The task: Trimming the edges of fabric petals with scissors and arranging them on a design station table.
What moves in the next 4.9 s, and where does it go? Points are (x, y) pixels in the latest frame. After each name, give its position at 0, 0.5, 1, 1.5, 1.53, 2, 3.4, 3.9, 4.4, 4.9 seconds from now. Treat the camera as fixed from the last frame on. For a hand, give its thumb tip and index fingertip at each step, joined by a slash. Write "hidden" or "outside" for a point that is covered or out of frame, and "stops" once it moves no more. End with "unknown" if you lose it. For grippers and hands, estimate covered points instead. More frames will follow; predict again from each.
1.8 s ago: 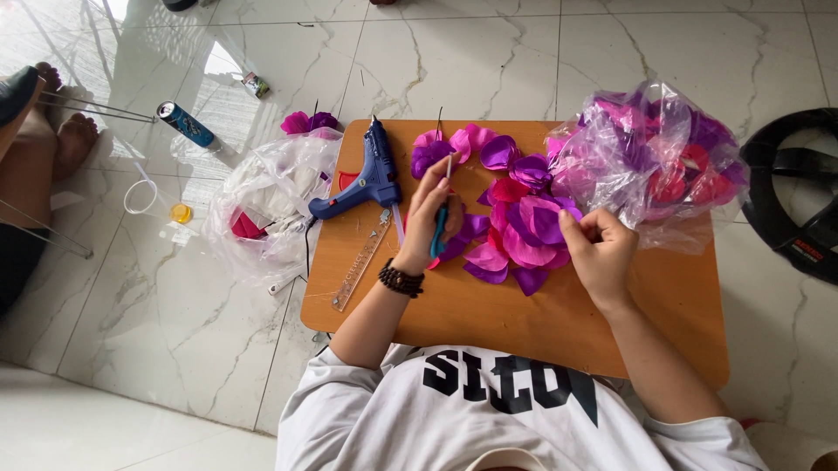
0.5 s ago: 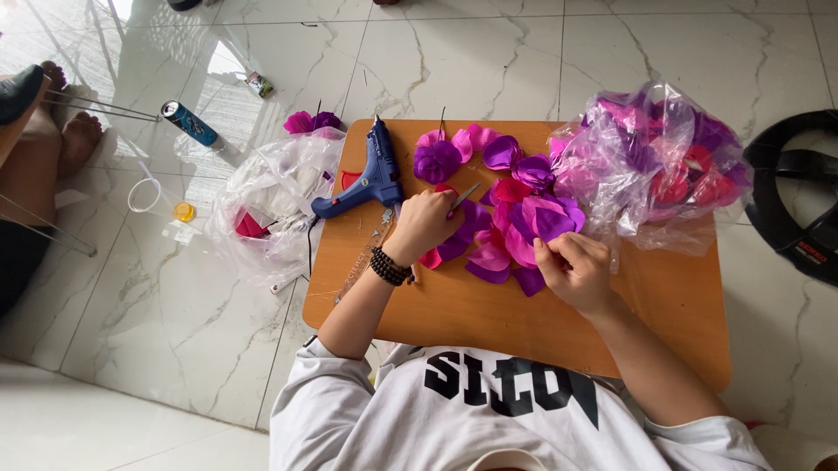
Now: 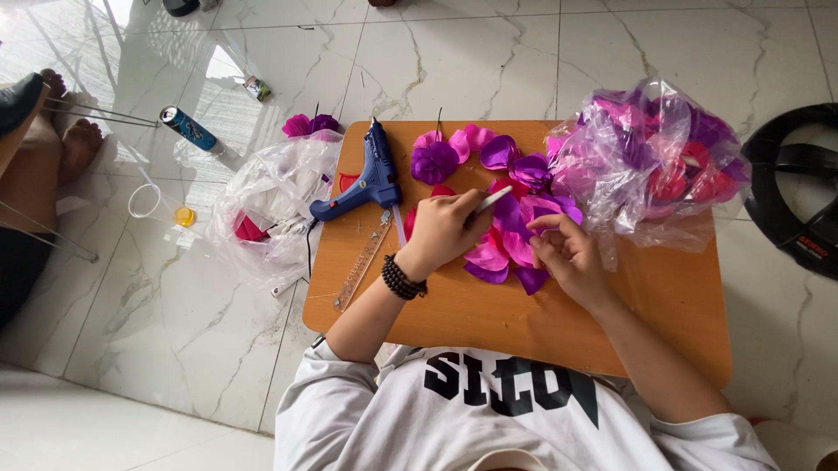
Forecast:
blue-handled scissors: (484, 207) (495, 223) (509, 254) (491, 256) (492, 257) (475, 236) (476, 243) (487, 257) (494, 258) (479, 243)
purple fabric petal: (543, 217) (533, 221) (533, 222) (524, 218) (525, 219) (533, 218) (538, 217) (529, 236) (526, 223) (534, 216)
left hand: (487, 213)/(484, 206) (508, 224)/(506, 221) (521, 249)/(538, 213) (507, 234)/(533, 218) (508, 235)/(535, 220) (489, 208)/(504, 173) (494, 215)/(521, 218) (506, 238)/(530, 236) (513, 234)/(540, 220) (496, 220)/(521, 191)
right hand: (533, 239)/(528, 231) (539, 236)/(539, 239) (545, 226)/(547, 224) (545, 235)/(546, 219) (542, 237)/(543, 223) (543, 228)/(544, 243) (542, 230)/(539, 230) (549, 234)/(544, 204) (543, 235)/(542, 237) (547, 226)/(546, 232)

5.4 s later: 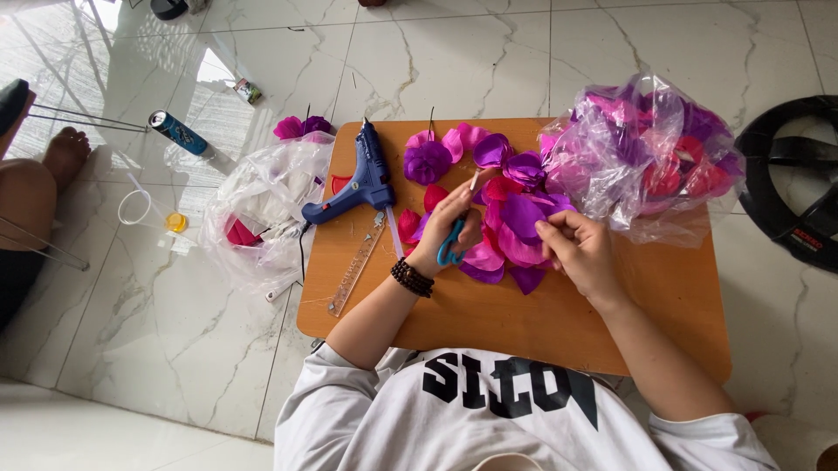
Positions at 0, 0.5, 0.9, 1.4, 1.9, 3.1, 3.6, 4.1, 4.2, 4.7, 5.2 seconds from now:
blue-handled scissors: (457, 225) (434, 182) (453, 201) (489, 232) hidden (319, 283) (320, 286) stops
blue hot glue gun: (368, 178) (368, 178) (368, 178) (368, 178) (368, 176) (371, 212) (374, 215) (370, 213) stops
purple fabric petal: (524, 216) (551, 212) (543, 223) (515, 244) (514, 243) hidden hidden hidden hidden hidden hidden
left hand: (467, 196)/(488, 175) (440, 195)/(430, 196) (461, 220)/(443, 213) (494, 239)/(486, 238) (342, 216)/(337, 185) (348, 251)/(367, 250) (351, 258)/(364, 264) stops
right hand: (538, 223)/(540, 231) (546, 221)/(550, 226) (533, 234)/(531, 234) (525, 245)/(520, 229) (523, 240)/(519, 241) (437, 248)/(442, 245) (436, 241)/(442, 243) stops

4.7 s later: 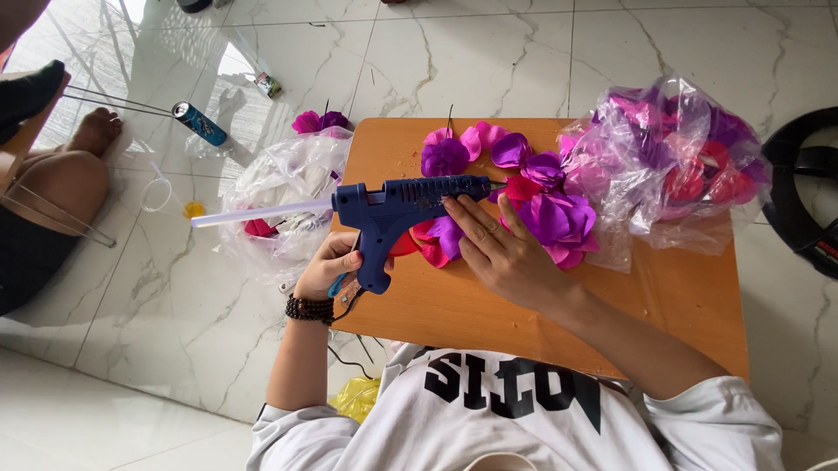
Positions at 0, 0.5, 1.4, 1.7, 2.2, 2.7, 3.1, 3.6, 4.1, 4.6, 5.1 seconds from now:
blue-handled scissors: (339, 281) (339, 284) (316, 274) hidden hidden hidden hidden hidden hidden (424, 175) (504, 267)
blue hot glue gun: (389, 209) (388, 213) (358, 185) (307, 174) (202, 280) (261, 201) (287, 201) (285, 163) (300, 207) stops
purple fabric petal: hidden hidden (460, 284) (478, 279) (474, 286) (471, 292) (473, 290) (471, 292) (470, 293) (517, 244) (551, 218)
left hand: (372, 252)/(384, 261) (374, 253)/(384, 263) (351, 232)/(353, 237) (287, 219)/(281, 188) (214, 311)/(195, 301) (257, 235)/(248, 219) (285, 229)/(274, 222) (284, 200)/(270, 188) (289, 239)/(277, 229) (424, 192)/(433, 186) (510, 259)/(539, 232)
right hand: (460, 240)/(464, 243) (460, 239)/(464, 241) (476, 288)/(474, 283) (496, 287)/(487, 278) (490, 290)/(486, 285) (487, 294)/(483, 289) (489, 293)/(483, 288) (488, 295)/(481, 289) (485, 293)/(481, 290) (525, 244)/(520, 248) (556, 229)/(560, 227)

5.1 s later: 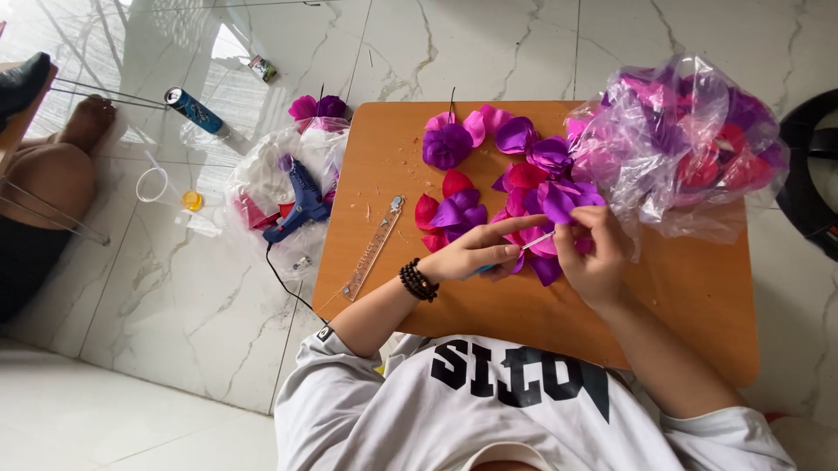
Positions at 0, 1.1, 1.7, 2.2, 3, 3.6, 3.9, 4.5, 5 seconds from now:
blue-handled scissors: (508, 258) (458, 217) (394, 158) (388, 165) (391, 173) (402, 160) (401, 152) (393, 141) (400, 148)
purple fabric petal: (557, 207) (522, 215) (510, 225) (507, 230) (495, 238) (489, 250) stops
left hand: (514, 249)/(544, 221) (474, 192)/(481, 161) (399, 169)/(397, 167) (392, 166)/(381, 164) (388, 181)/(382, 177) (401, 169)/(395, 166) (404, 162)/(398, 160) (400, 154)/(394, 160) (400, 162)/(398, 163)
right hand: (561, 217)/(565, 215) (539, 225)/(555, 205) (526, 233)/(534, 219) (524, 238)/(528, 222) (515, 245)/(515, 232) (504, 257)/(502, 247) (504, 256)/(502, 250) (503, 257)/(500, 250) (501, 262)/(496, 256)

